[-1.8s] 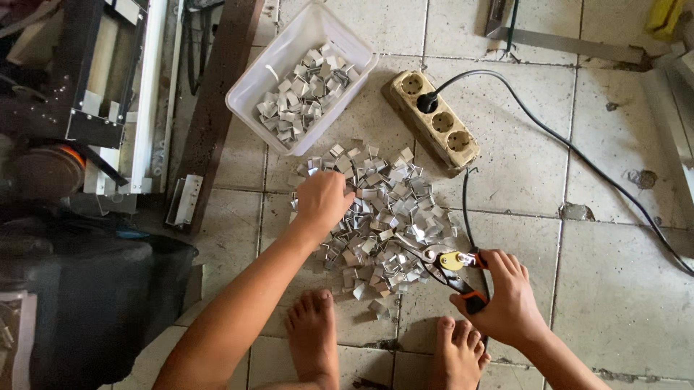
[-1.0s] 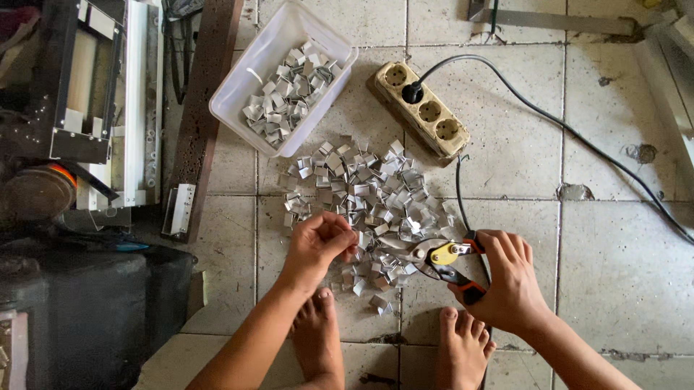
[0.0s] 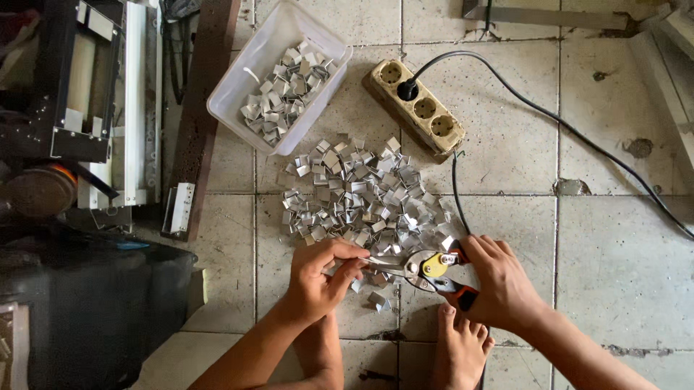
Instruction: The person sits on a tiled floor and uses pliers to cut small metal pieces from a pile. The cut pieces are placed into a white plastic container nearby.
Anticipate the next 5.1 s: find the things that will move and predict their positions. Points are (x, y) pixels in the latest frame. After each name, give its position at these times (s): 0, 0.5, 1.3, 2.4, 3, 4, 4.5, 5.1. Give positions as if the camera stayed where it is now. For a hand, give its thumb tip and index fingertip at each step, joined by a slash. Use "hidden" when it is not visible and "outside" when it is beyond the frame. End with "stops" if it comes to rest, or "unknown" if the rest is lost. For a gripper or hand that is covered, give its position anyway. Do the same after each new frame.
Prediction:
yellow and orange metal snips: (432, 270) (438, 265) (452, 252) (432, 258) (425, 269) (426, 268) (448, 252) (434, 269)
small aluminium angle piece: (369, 260) (369, 259) (304, 116) hidden hidden hidden hidden hidden
small aluminium angle piece: hidden hidden hidden (324, 228) (363, 256) (362, 261) (364, 263) (366, 274)
left hand: (362, 261)/(365, 258) (361, 262)/(363, 257) (293, 111)/(295, 111) (321, 231)/(321, 229) (355, 259)/(353, 259) (352, 260)/(352, 259) (355, 262)/(356, 259) (362, 279)/(356, 282)
right hand: (445, 294)/(460, 260) (448, 287)/(464, 249) (454, 276)/(480, 264) (439, 291)/(456, 248) (437, 291)/(446, 249) (457, 278)/(451, 255) (458, 266)/(471, 242) (443, 293)/(451, 245)

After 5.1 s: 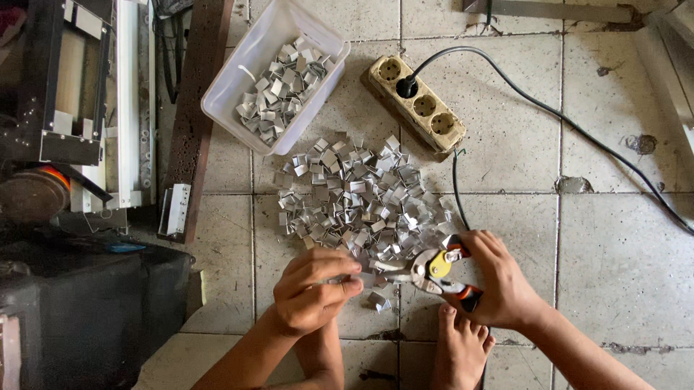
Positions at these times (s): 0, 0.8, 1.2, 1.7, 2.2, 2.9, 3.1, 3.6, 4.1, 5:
yellow and orange metal snips: (435, 270) (456, 252) (442, 262) (442, 262) (432, 258) (429, 266) (433, 266) (433, 264) (455, 245) (443, 252)
small aluminium angle piece: hidden hidden hidden (304, 181) (351, 231) (363, 254) (364, 260) (365, 259) (314, 184) hidden
left hand: (362, 282)/(355, 286) (253, 101)/(254, 104) (309, 186)/(313, 181) (306, 183)/(303, 178) (347, 232)/(348, 225) (358, 255)/(356, 252) (361, 259)/(358, 256) (360, 259)/(358, 257) (301, 180)/(299, 185) (304, 212)/(304, 206)
right hand: (444, 294)/(452, 245) (451, 281)/(479, 267) (446, 288)/(465, 264) (449, 290)/(471, 270) (440, 288)/(458, 256) (442, 288)/(455, 256) (461, 274)/(466, 264) (454, 282)/(465, 258) (451, 273)/(473, 252) (442, 287)/(464, 256)

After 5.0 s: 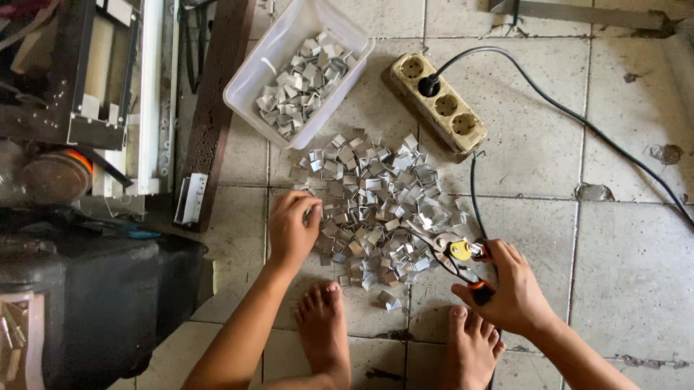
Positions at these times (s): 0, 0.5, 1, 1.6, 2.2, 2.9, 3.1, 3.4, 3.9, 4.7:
yellow and orange metal snips: (457, 253) (449, 258) (444, 265) (452, 267) (452, 267) (444, 268) (454, 265) (476, 249) (457, 258) (443, 267)
small aluminium angle piece: (311, 212) (369, 239) (375, 256) (381, 261) (385, 269) (382, 266) (389, 268) hidden hidden hidden
left hand: (318, 207)/(318, 201) (365, 242)/(369, 212) (376, 256)/(383, 218) (382, 261)/(391, 219) (385, 276)/(392, 231) (377, 268)/(390, 223) (385, 269)/(394, 225) (319, 132)/(319, 142) (295, 208)/(289, 206) (353, 244)/(355, 237)
right hand: (455, 289)/(478, 258) (452, 293)/(476, 255) (467, 295)/(483, 255) (466, 287)/(483, 244) (485, 258)/(495, 266) (468, 271)/(484, 255) (487, 264)/(495, 260) (488, 275)/(504, 260) (465, 286)/(480, 259) (451, 295)/(469, 258)

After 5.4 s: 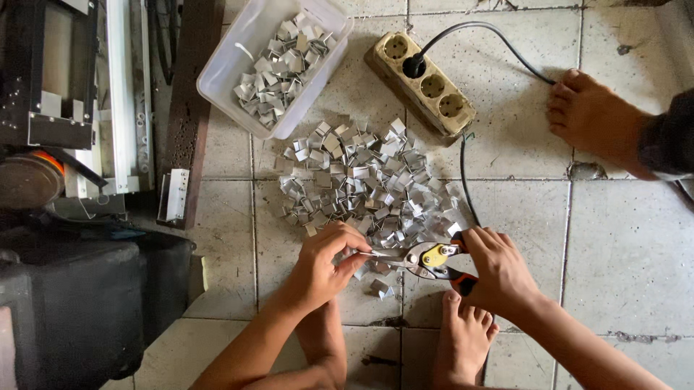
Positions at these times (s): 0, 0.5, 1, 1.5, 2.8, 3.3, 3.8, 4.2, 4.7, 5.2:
yellow and orange metal snips: (430, 260) (438, 253) (429, 259) (444, 256) (440, 245) (449, 233) (449, 236) (451, 234) (450, 243) (470, 237)
small aluminium angle piece: hidden hidden hidden hidden (383, 216) (384, 229) (368, 246) (367, 246) (371, 261) (374, 256)
left hand: (370, 251)/(370, 252) (365, 249)/(364, 248) (374, 254)/(370, 258) (311, 133)/(315, 136) (380, 215)/(380, 215) (380, 230)/(370, 209) (373, 251)/(353, 229) (368, 246)/(350, 228) (365, 257)/(356, 249) (365, 258)/(349, 242)
right hand: (453, 291)/(465, 251) (455, 273)/(473, 246) (446, 280)/(463, 255) (450, 284)/(471, 268) (457, 278)/(465, 231) (483, 260)/(485, 206) (473, 232)/(493, 230) (486, 247)/(487, 207) (471, 240)/(492, 226) (499, 234)/(507, 217)

